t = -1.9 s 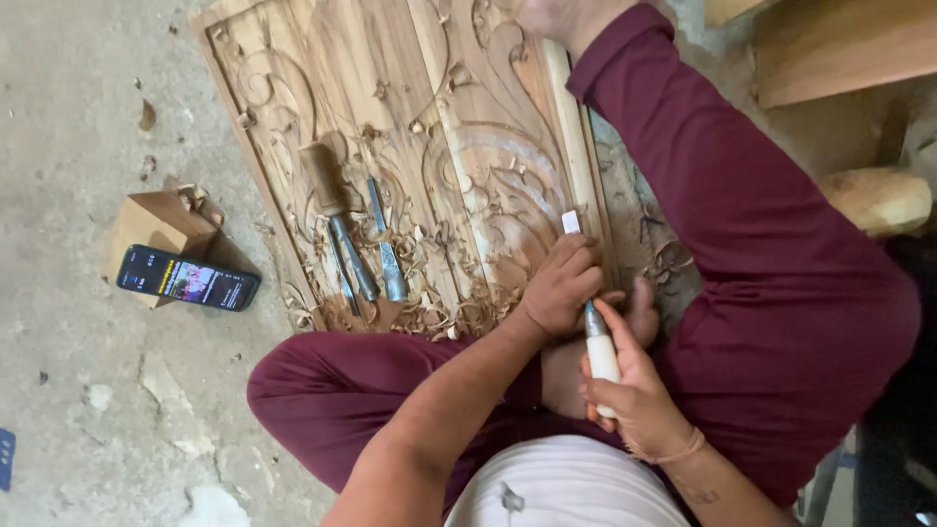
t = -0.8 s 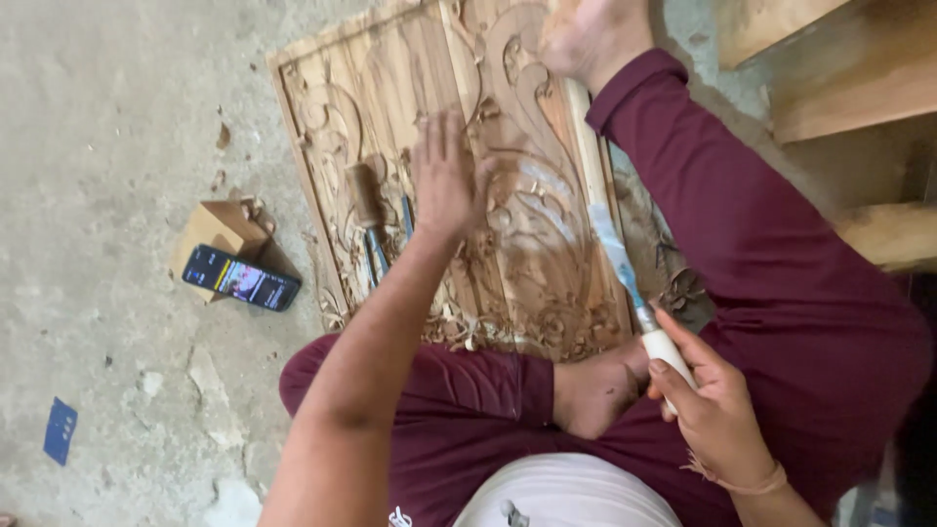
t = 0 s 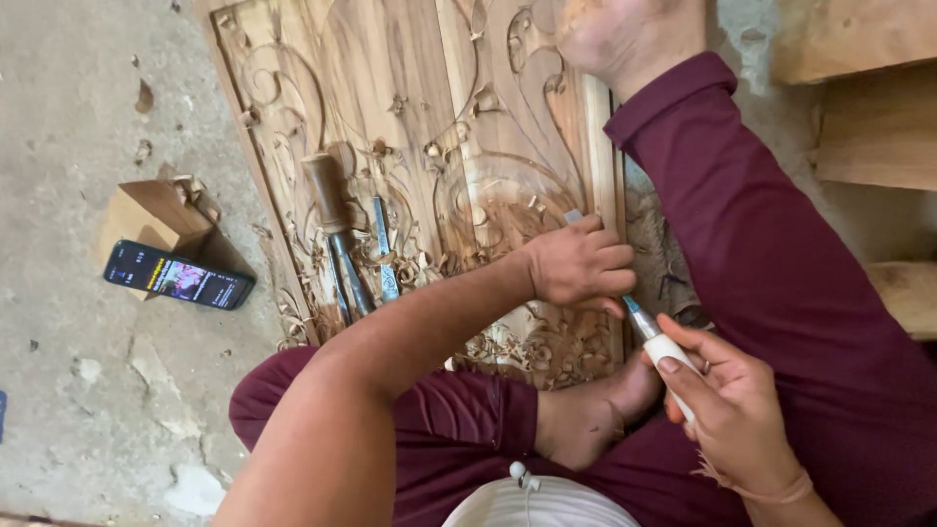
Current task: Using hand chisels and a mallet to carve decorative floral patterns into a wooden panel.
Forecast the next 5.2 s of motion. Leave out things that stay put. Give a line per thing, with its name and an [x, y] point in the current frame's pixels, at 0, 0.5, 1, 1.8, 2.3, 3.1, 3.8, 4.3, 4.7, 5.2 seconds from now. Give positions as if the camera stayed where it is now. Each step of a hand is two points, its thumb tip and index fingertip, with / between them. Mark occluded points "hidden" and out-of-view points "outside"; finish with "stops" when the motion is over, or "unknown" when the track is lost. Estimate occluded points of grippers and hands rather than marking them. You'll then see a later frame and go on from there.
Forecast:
white-handled flat chisel: [637, 313] [640, 307] [642, 286] [613, 225] [643, 236] [532, 307] [523, 309] [511, 314] [509, 311] [506, 300]
left hand: [617, 315]/[613, 281] [621, 307]/[608, 273] [626, 277]/[609, 248] [625, 237]/[596, 219] [643, 232]/[615, 210] [526, 287]/[526, 264] [542, 278]/[527, 260] [532, 269]/[514, 258] [534, 265]/[513, 262] [532, 252]/[508, 249]
right hand: [665, 362]/[655, 325] [676, 358]/[662, 315] [681, 336]/[665, 293] [654, 256]/[635, 224] [690, 271]/[671, 241] [552, 364]/[537, 309] [536, 366]/[533, 319] [524, 363]/[518, 323] [520, 357]/[518, 320] [515, 344]/[518, 310]

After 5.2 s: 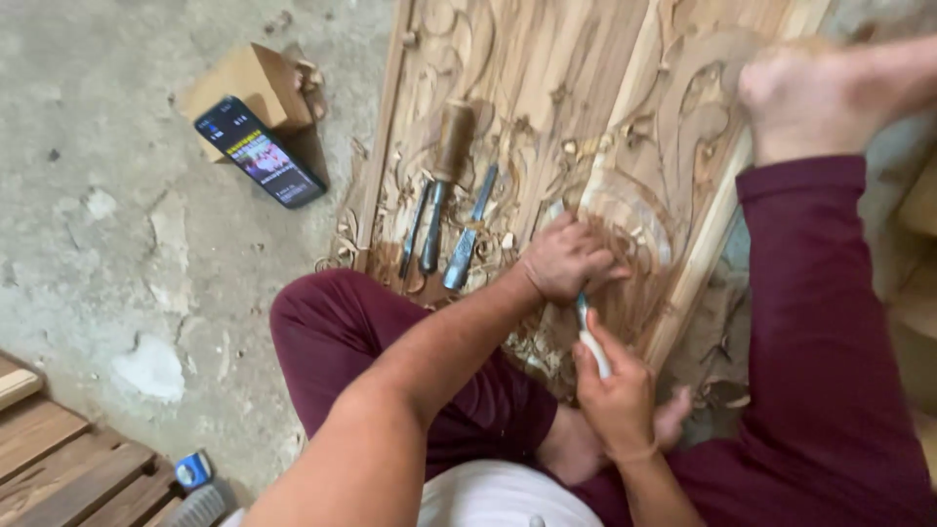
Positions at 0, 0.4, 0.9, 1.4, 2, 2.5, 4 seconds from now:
white-handled flat chisel: [581, 303] [585, 301] [588, 281] [620, 282] [642, 303] [646, 299] [656, 266]
left hand: [622, 268]/[598, 257] [628, 264]/[605, 254] [629, 253]/[609, 241] [631, 276]/[633, 252] [628, 321]/[646, 293] [631, 309]/[648, 280] [648, 280]/[665, 250]
right hand: [580, 346]/[593, 315] [581, 343]/[595, 314] [585, 325]/[597, 295] [606, 335]/[625, 297] [632, 343]/[648, 314] [638, 338]/[655, 307] [662, 304]/[675, 274]

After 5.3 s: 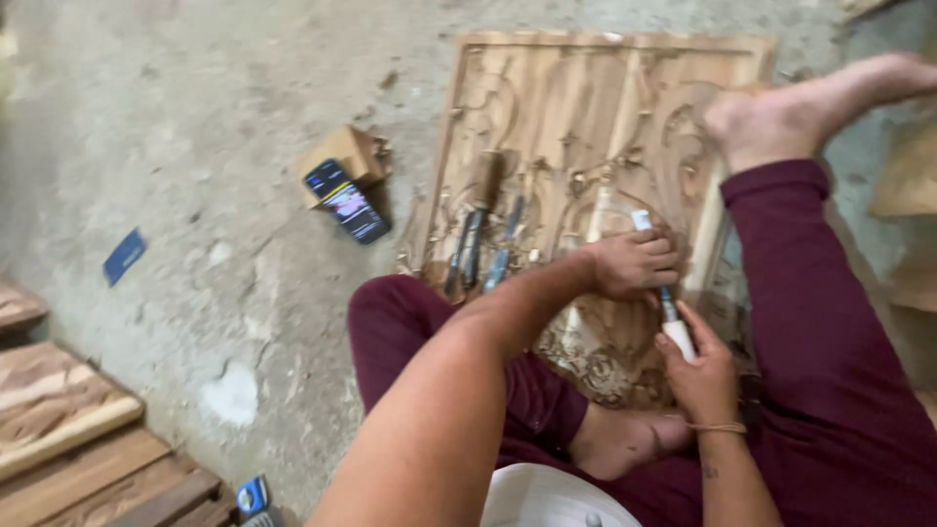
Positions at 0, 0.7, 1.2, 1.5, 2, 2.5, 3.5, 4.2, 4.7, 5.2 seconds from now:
white-handled flat chisel: [665, 294] [672, 299] [671, 294] [672, 292] [675, 297] [669, 293] [672, 278] [662, 271] [603, 300] [603, 283]
left hand: [653, 308]/[676, 275] [658, 308]/[672, 283] [658, 302]/[671, 280] [659, 306]/[673, 278] [670, 312]/[679, 279] [658, 301]/[669, 275] [670, 291]/[671, 257] [665, 283]/[660, 252] [637, 277]/[627, 266] [640, 261]/[620, 251]
right hand: [661, 335]/[679, 302] [666, 333]/[681, 310] [671, 325]/[685, 302] [676, 327]/[688, 303] [682, 335]/[692, 309] [675, 334]/[689, 305] [687, 318]/[694, 288] [676, 309]/[683, 274] [597, 337]/[611, 294] [596, 325]/[611, 289]

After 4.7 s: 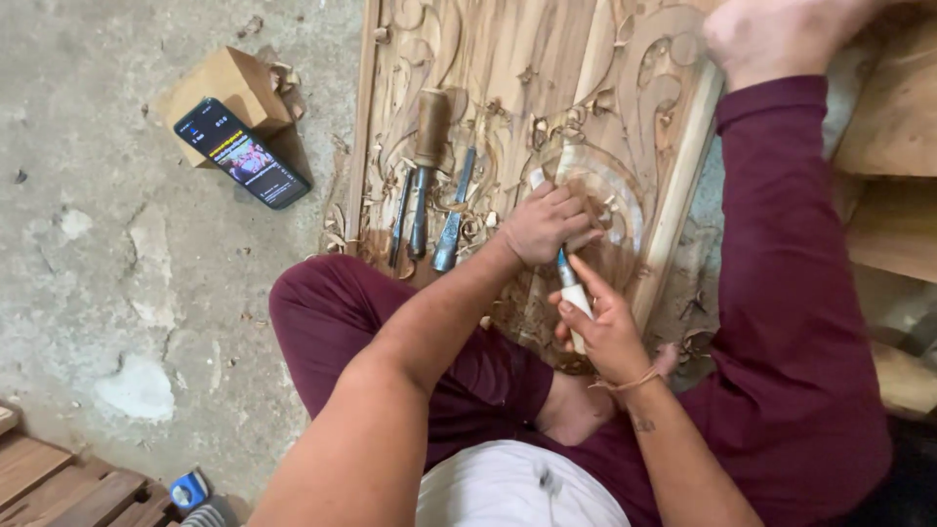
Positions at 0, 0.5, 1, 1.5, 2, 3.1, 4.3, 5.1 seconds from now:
white-handled flat chisel: [562, 262] [560, 242] [472, 202] [469, 209] [473, 211] [482, 190] [493, 194] [492, 192]
left hand: [596, 234]/[585, 222] [596, 216]/[575, 205] [511, 166]/[511, 154] [522, 167]/[517, 160] [518, 171]/[515, 165] [527, 156]/[521, 153] [538, 158]/[532, 160] [538, 155]/[532, 158]
right hand: [560, 304]/[570, 254] [556, 290]/[568, 248] [496, 328]/[518, 244] [187, 439]/[172, 413] [369, 251]/[386, 244] [485, 159]/[494, 160] outside outside

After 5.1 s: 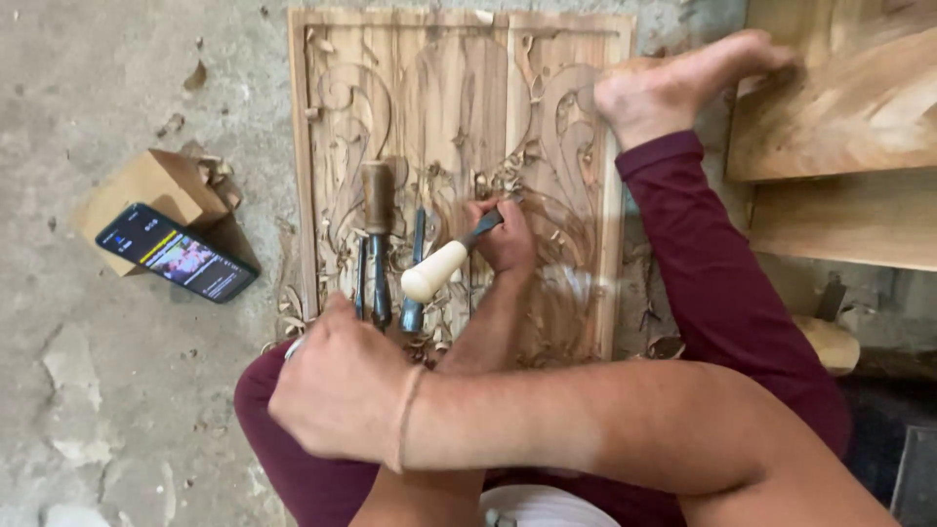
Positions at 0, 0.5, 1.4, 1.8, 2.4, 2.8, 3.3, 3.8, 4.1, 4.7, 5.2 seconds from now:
white-handled flat chisel: [464, 242] [599, 270] [588, 353] [572, 355] [587, 365] [656, 394] [629, 406] [624, 425] [624, 426] [612, 420] [603, 394]
left hand: [503, 203]/[497, 206] [518, 258]/[507, 221] [538, 314]/[554, 273] [567, 363]/[566, 341] [590, 376]/[581, 343] [632, 416]/[647, 369] [607, 388]/[622, 355] [606, 422]/[606, 399] [608, 423]/[611, 399] [604, 414]/[606, 399] [599, 398]/[606, 387]
right hand: [792, 65]/[778, 59] [620, 311]/[626, 276] [590, 415]/[602, 357] [577, 414]/[582, 354] [594, 420]/[592, 364] [660, 460]/[669, 408] [648, 461]/[643, 417] [645, 474]/[634, 430] [635, 479]/[632, 433] [614, 476]/[623, 430] [603, 447]/[620, 406]

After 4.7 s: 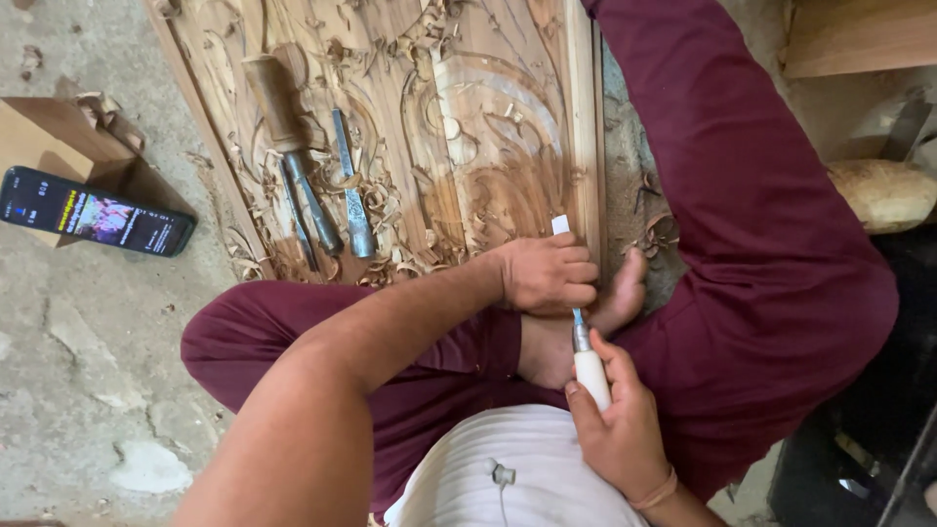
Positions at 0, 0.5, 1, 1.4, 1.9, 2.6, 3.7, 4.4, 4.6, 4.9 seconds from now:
white-handled flat chisel: [578, 322] [569, 293] [590, 334] [587, 327] [575, 284] [581, 310] [588, 289] [594, 266] [584, 233] [591, 241]
left hand: [573, 314]/[574, 298] [571, 296]/[579, 283] [573, 332]/[576, 302] [570, 320]/[570, 292] [573, 292]/[570, 268] [560, 304]/[564, 273] [573, 272]/[556, 242] [578, 262]/[565, 228] [584, 238]/[560, 209] [582, 241]/[558, 210]
right hand: [572, 385]/[589, 334] [564, 354]/[581, 309] [604, 391]/[605, 335] [602, 384]/[602, 332] [586, 343]/[587, 300] [596, 367]/[602, 326] [615, 346]/[612, 307] [622, 316]/[620, 274] [619, 277]/[614, 237] [625, 288]/[619, 252]

